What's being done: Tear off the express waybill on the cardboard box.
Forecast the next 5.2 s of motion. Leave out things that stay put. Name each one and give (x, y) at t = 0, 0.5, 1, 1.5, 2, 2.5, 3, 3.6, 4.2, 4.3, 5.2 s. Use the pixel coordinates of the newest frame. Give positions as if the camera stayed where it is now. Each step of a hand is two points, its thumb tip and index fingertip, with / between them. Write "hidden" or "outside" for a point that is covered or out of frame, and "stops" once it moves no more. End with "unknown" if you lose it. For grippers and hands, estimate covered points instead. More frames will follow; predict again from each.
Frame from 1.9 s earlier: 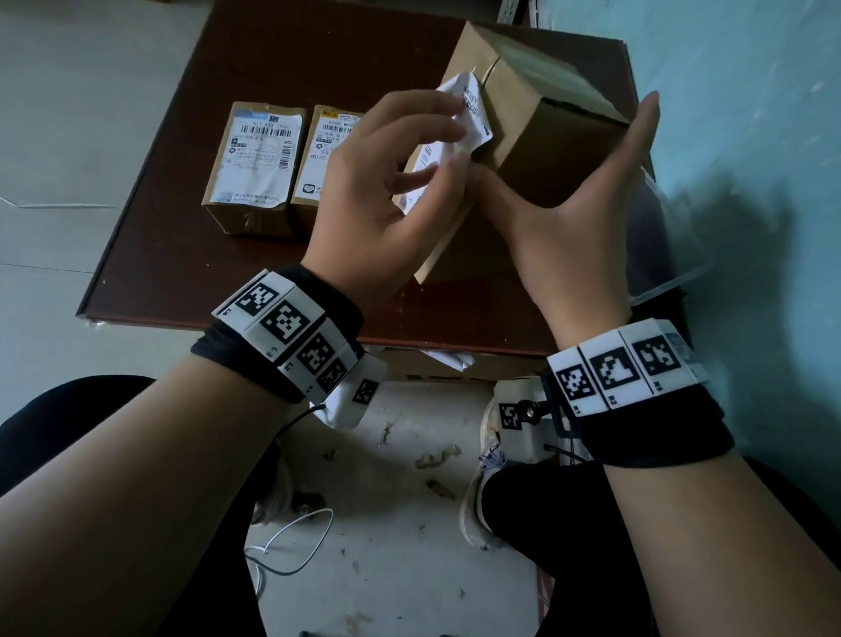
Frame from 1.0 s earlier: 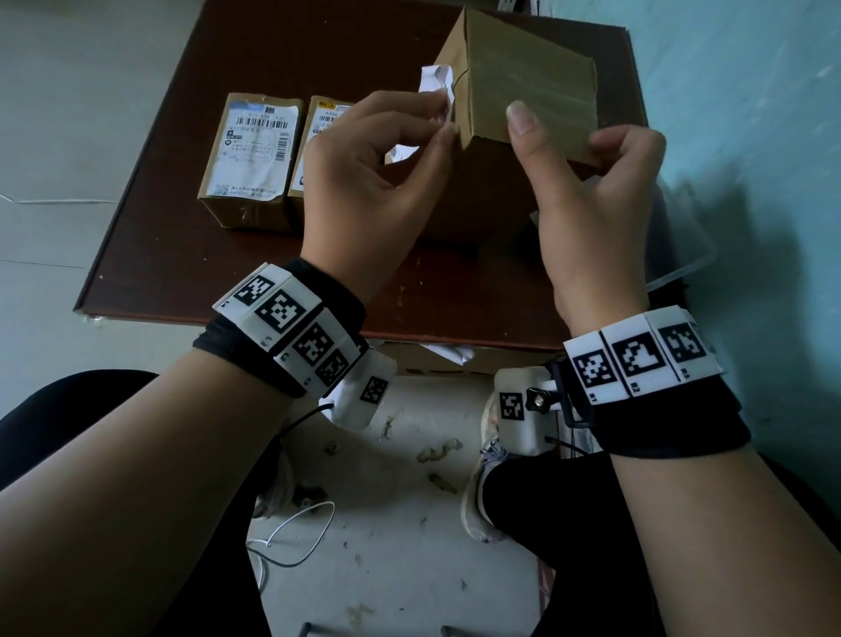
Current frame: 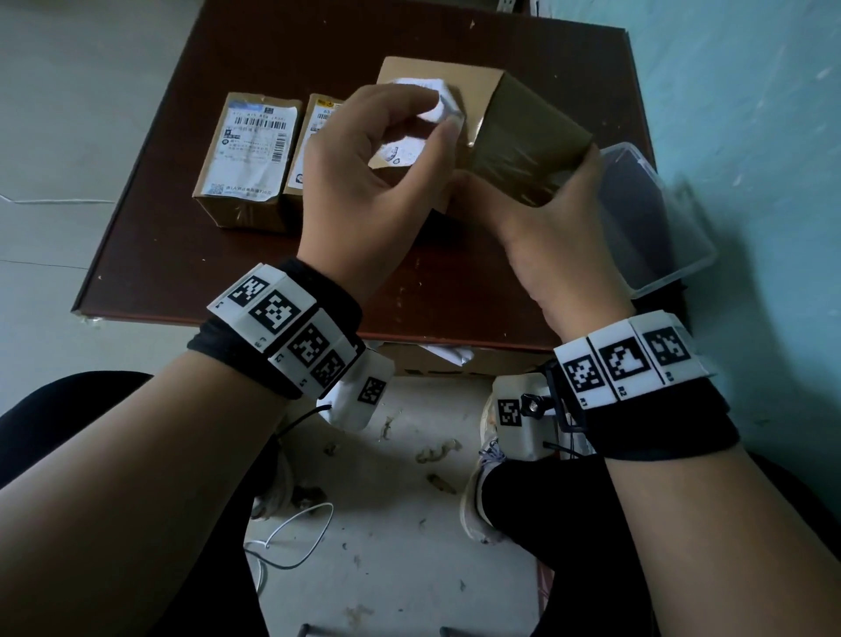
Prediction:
large brown cardboard box: (489, 138) (497, 160) (498, 164) (498, 155) (501, 152) (501, 149) (499, 143) (505, 143) (502, 139) (500, 140) (493, 154)
white express waybill: (420, 121) (435, 171) (428, 168) (429, 156) (434, 153) (442, 152) (440, 133) (442, 136) (432, 136) (433, 133) (418, 143)
left hand: (435, 123)/(429, 114) (439, 142)/(431, 135) (442, 147)/(445, 180) (421, 138)/(432, 169) (431, 142)/(444, 160) (448, 114)/(448, 170) (436, 139)/(432, 164) (451, 137)/(443, 153) (444, 118)/(444, 142) (452, 132)/(447, 148) (421, 117)/(430, 135)
right hand: (453, 177)/(560, 137) (460, 185)/(582, 126) (462, 183)/(602, 123) (479, 161)/(631, 117) (483, 154)/(636, 117) (494, 143)/(628, 125) (500, 136)/(625, 129) (507, 135)/(628, 134) (510, 129)/(612, 133) (507, 133)/(620, 132) (472, 165)/(638, 131)

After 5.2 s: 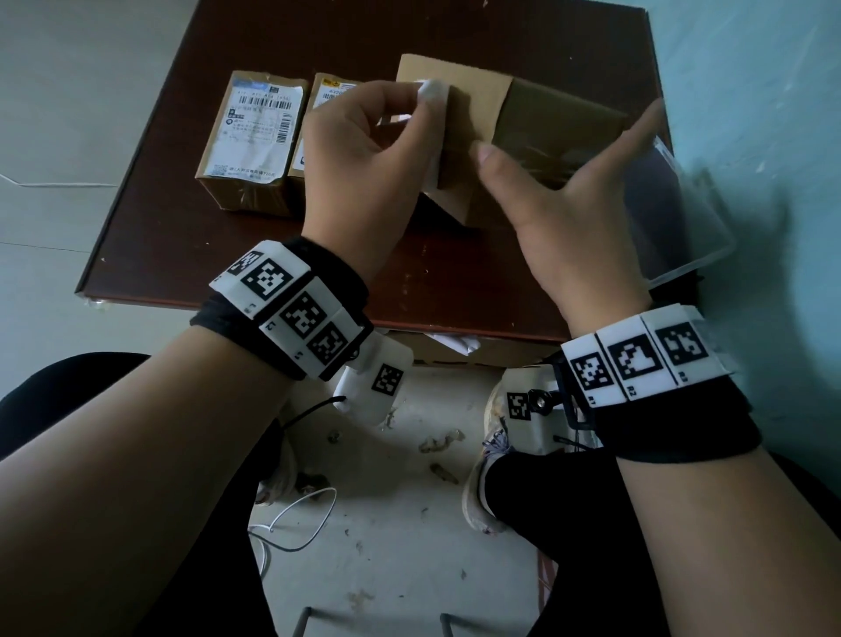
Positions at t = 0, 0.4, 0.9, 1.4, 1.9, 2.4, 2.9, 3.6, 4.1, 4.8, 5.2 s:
large brown cardboard box: (506, 134) (474, 180) (481, 167) (496, 141) (494, 138) (500, 137) (497, 126) (493, 122) (512, 93) (518, 124) (509, 113)
white express waybill: (428, 121) (458, 124) (439, 140) (450, 124) (448, 108) (443, 131) (434, 126) (435, 85) (425, 59) (462, 108) (447, 102)
left hand: (432, 93)/(441, 113) (442, 119)/(457, 127) (420, 101)/(439, 125) (444, 118)/(442, 134) (458, 113)/(442, 133) (429, 115)/(432, 128) (444, 111)/(429, 118) (427, 93)/(423, 100) (419, 83)/(413, 97) (449, 121)/(452, 128) (449, 102)/(441, 120)
right hand: (484, 145)/(660, 112) (490, 133)/(518, 173) (472, 164)/(538, 168) (471, 166)/(598, 132) (467, 172)/(585, 124) (470, 174)/(591, 121) (460, 182)/(592, 109) (446, 186)/(575, 104) (443, 177)/(603, 86) (531, 108)/(602, 115) (507, 120)/(585, 113)

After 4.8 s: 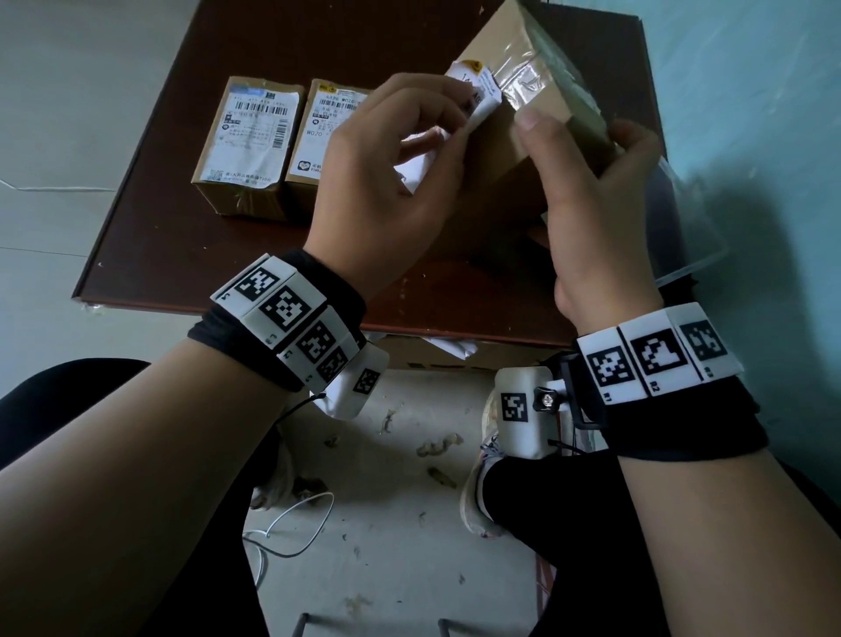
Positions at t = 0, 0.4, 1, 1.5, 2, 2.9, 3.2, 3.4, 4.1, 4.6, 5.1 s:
large brown cardboard box: (513, 131) (504, 120) (515, 140) (512, 132) (507, 139) (488, 144) (490, 144) (489, 142) (494, 145) (501, 141) (502, 141)
white express waybill: (457, 116) (442, 110) (450, 123) (441, 117) (451, 112) (431, 117) (434, 117) (434, 119) (434, 118) (438, 111) (438, 112)
left hand: (445, 129)/(447, 135) (445, 110)/(436, 127) (442, 140)/(445, 102) (450, 118)/(443, 115) (425, 98)/(437, 96) (451, 108)/(442, 108) (433, 108)/(434, 124) (418, 95)/(426, 108) (412, 95)/(418, 114) (412, 102)/(425, 114) (410, 99)/(421, 130)
right hand: (525, 116)/(595, 122) (501, 128)/(579, 120) (541, 85)/(613, 81) (502, 108)/(615, 87) (511, 108)/(599, 91) (482, 149)/(574, 116) (480, 148)/(576, 118) (480, 144)/(577, 114) (489, 142)/(589, 113) (498, 133)/(592, 113) (500, 134)/(598, 113)

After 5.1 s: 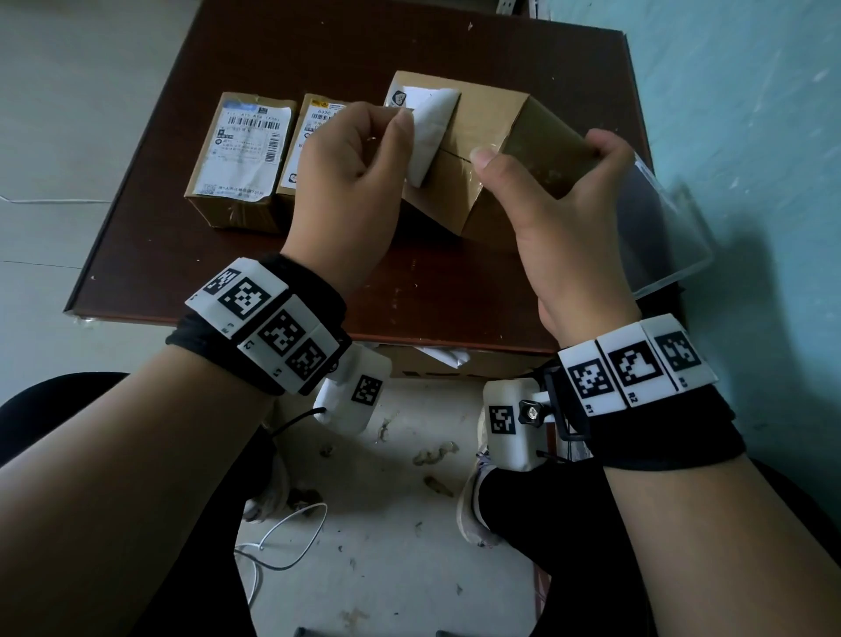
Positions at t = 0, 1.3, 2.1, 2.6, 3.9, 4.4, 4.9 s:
large brown cardboard box: (489, 155) (488, 157) (471, 185) (477, 191) (515, 131) (514, 140) (512, 149)
white express waybill: (426, 127) (421, 131) (417, 137) (430, 152) (454, 86) (474, 87) (472, 116)
left hand: (399, 116)/(410, 145) (395, 131)/(413, 142) (418, 133)/(420, 150) (441, 182)/(441, 162) (444, 152)/(432, 133) (456, 149)/(448, 141) (451, 161)/(451, 166)
right hand: (486, 149)/(583, 128) (488, 150)/(582, 126) (544, 94)/(531, 173) (455, 197)/(530, 180) (498, 133)/(541, 142) unknown

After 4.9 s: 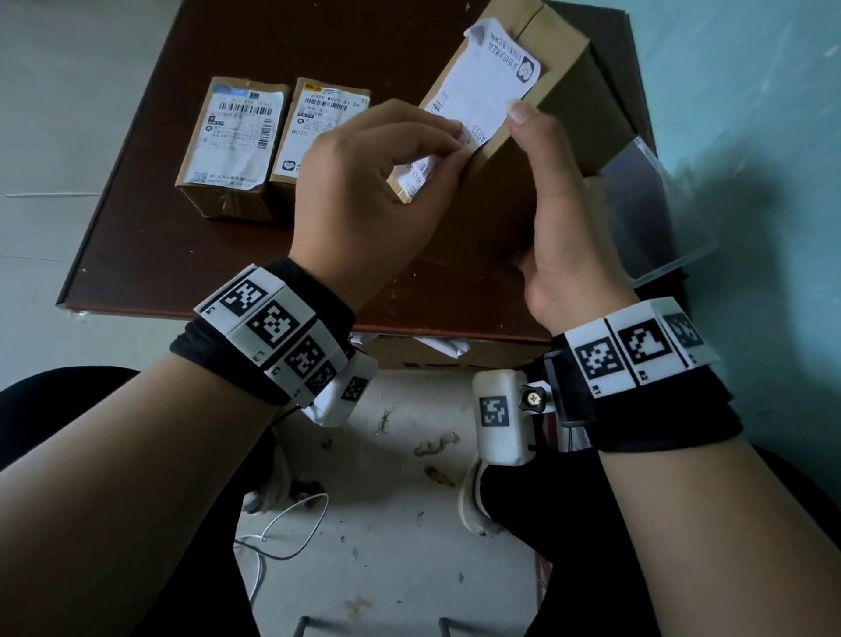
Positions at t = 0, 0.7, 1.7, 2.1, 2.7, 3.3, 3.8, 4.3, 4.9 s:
large brown cardboard box: (513, 131) (500, 132) (488, 145) (496, 124) (494, 116) (479, 104) (475, 97) (472, 136) (460, 144)
white express waybill: (470, 95) (455, 92) (455, 104) (445, 101) (435, 98) (421, 87) (420, 77) (448, 102) (432, 110)
left hand: (449, 143)/(449, 148) (449, 126)/(434, 123) (441, 125)/(436, 144) (448, 134)/(445, 141) (463, 128)/(445, 132) (411, 115)/(404, 133) (406, 111)/(397, 129) (419, 133)/(414, 141) (398, 125)/(414, 135)
right hand: (524, 94)/(502, 131) (507, 84)/(475, 131) (525, 86)/(485, 120) (473, 101)/(536, 130) (479, 121)/(537, 133) (460, 124)/(542, 131) (466, 130)/(547, 139) (486, 99)/(586, 117) (481, 122)/(533, 134)

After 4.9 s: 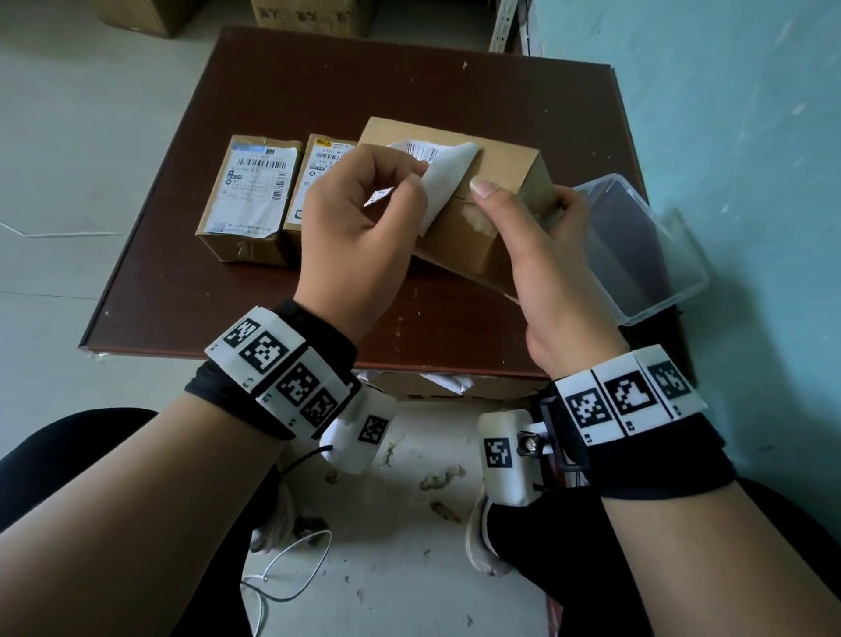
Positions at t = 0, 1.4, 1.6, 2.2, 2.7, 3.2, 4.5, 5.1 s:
large brown cardboard box: (460, 200) (449, 208) (448, 206) (456, 215) (478, 176) (471, 154) (500, 166) (488, 166)
white express waybill: (434, 173) (405, 178) (408, 181) (417, 183) (429, 165) (417, 146) (429, 157) (414, 151)
left hand: (403, 186)/(417, 195) (407, 179)/(407, 202) (391, 177)/(391, 200) (429, 196)/(433, 196) (421, 194)/(424, 211) (427, 171)/(416, 176) (421, 186)/(422, 201) (410, 180)/(408, 187)
right hand: (478, 185)/(527, 187) (464, 195)/(507, 213) (460, 194)/(504, 211) (435, 214)/(552, 220) (456, 211)/(582, 201) (444, 213)/(537, 188) (431, 230)/(534, 186) (425, 237)/(530, 187)

